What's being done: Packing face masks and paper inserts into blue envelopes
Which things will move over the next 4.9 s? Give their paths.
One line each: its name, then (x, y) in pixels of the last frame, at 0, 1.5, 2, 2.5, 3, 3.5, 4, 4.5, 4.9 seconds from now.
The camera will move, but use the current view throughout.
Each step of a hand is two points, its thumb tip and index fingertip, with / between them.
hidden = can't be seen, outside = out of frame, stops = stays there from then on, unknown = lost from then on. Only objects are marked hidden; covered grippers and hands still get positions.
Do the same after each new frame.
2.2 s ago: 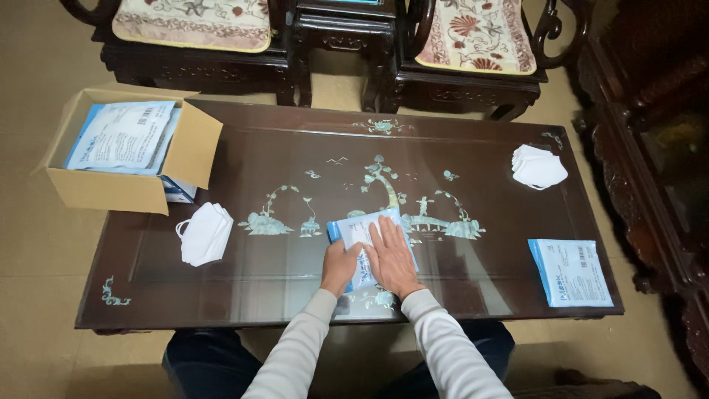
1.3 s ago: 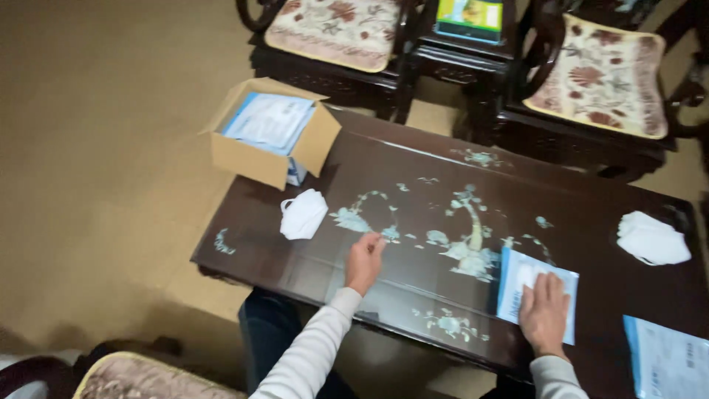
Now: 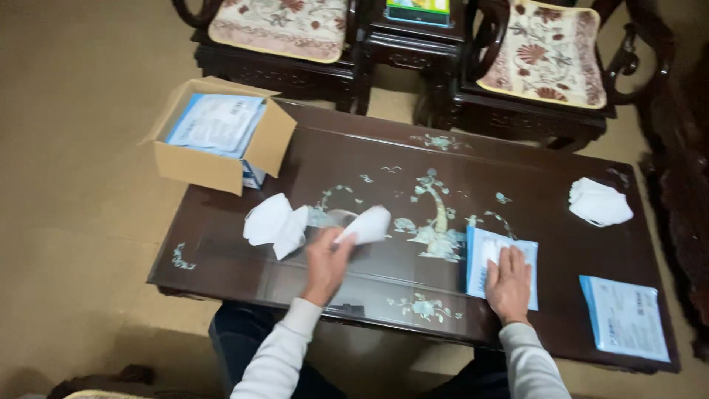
blue and white plastic envelope: (502, 268) (501, 266) (501, 266) (501, 266) (502, 268) (459, 254) (426, 257) (423, 255) (421, 255)
white folded face mask: (364, 227) (398, 240) (396, 256) (391, 248) (394, 252) (416, 267) (389, 253) hidden hidden
left hand: (351, 232)/(345, 232) (393, 247)/(392, 245) (385, 241)/(389, 237) (391, 241)/(387, 241) (393, 244)/(389, 241) (417, 261)/(416, 259) (387, 241)/(388, 247) (426, 247)/(417, 245) (419, 254)/(407, 250)
right hand: (490, 262)/(503, 249) (405, 249)/(403, 249) (408, 250)/(410, 243) (436, 244)/(441, 238) (466, 262)/(481, 256) (443, 261)/(443, 261) (411, 257)/(417, 252) (426, 254)/(439, 233) (422, 256)/(432, 234)

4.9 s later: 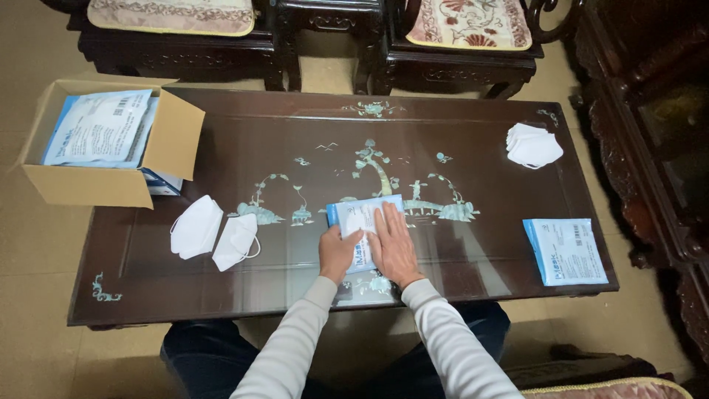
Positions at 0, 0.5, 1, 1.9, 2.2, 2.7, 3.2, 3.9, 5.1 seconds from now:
blue and white plastic envelope: (368, 233) (367, 237) (366, 234) (427, 223) stops
white folded face mask: (235, 242) (235, 242) (235, 242) (240, 233) (282, 243) (309, 240) (338, 224) (335, 216) (334, 231)
left hand: (367, 232)/(355, 229) (360, 233)/(361, 230) (356, 230)/(354, 229) (234, 255)/(223, 251) (259, 242)/(244, 232) (287, 246)/(290, 244) (286, 224)/(298, 209) (331, 231)/(331, 230) (331, 223)/(330, 221)
right hand: (369, 234)/(375, 209) (368, 237)/(373, 212) (363, 239)/(368, 212) (416, 225)/(435, 204) (380, 226)/(381, 220) (343, 231)/(335, 245) (354, 214)/(353, 223) (341, 227)/(342, 230) (398, 219)/(412, 208)

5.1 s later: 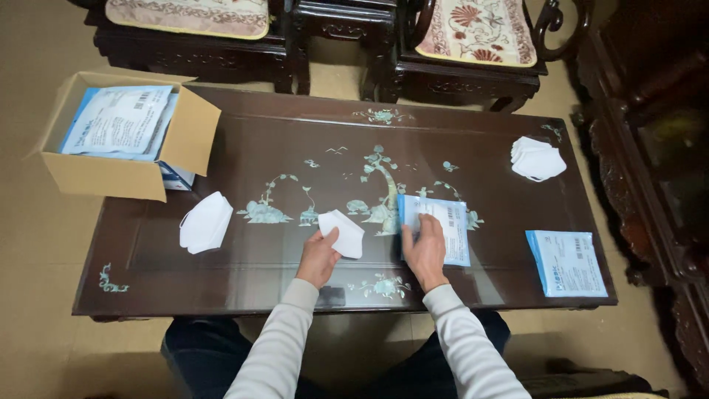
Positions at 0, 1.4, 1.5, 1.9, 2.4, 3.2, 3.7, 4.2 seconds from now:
blue and white plastic envelope: (433, 231) (368, 238) (368, 240) (371, 239) (371, 238) (403, 233) (449, 234) (448, 233)
left hand: (339, 225)/(337, 224) (354, 234)/(351, 236) (367, 238)/(357, 235) (372, 236)/(363, 237) (367, 233)/(360, 232) (330, 235)/(321, 228) (205, 232)/(180, 225) (200, 237)/(186, 236)
right hand: (405, 225)/(418, 215) (378, 235)/(385, 212) (377, 236)/(385, 211) (373, 240)/(380, 214) (370, 241)/(376, 215) (401, 234)/(408, 214) (444, 230)/(453, 213) (442, 232)/(451, 214)

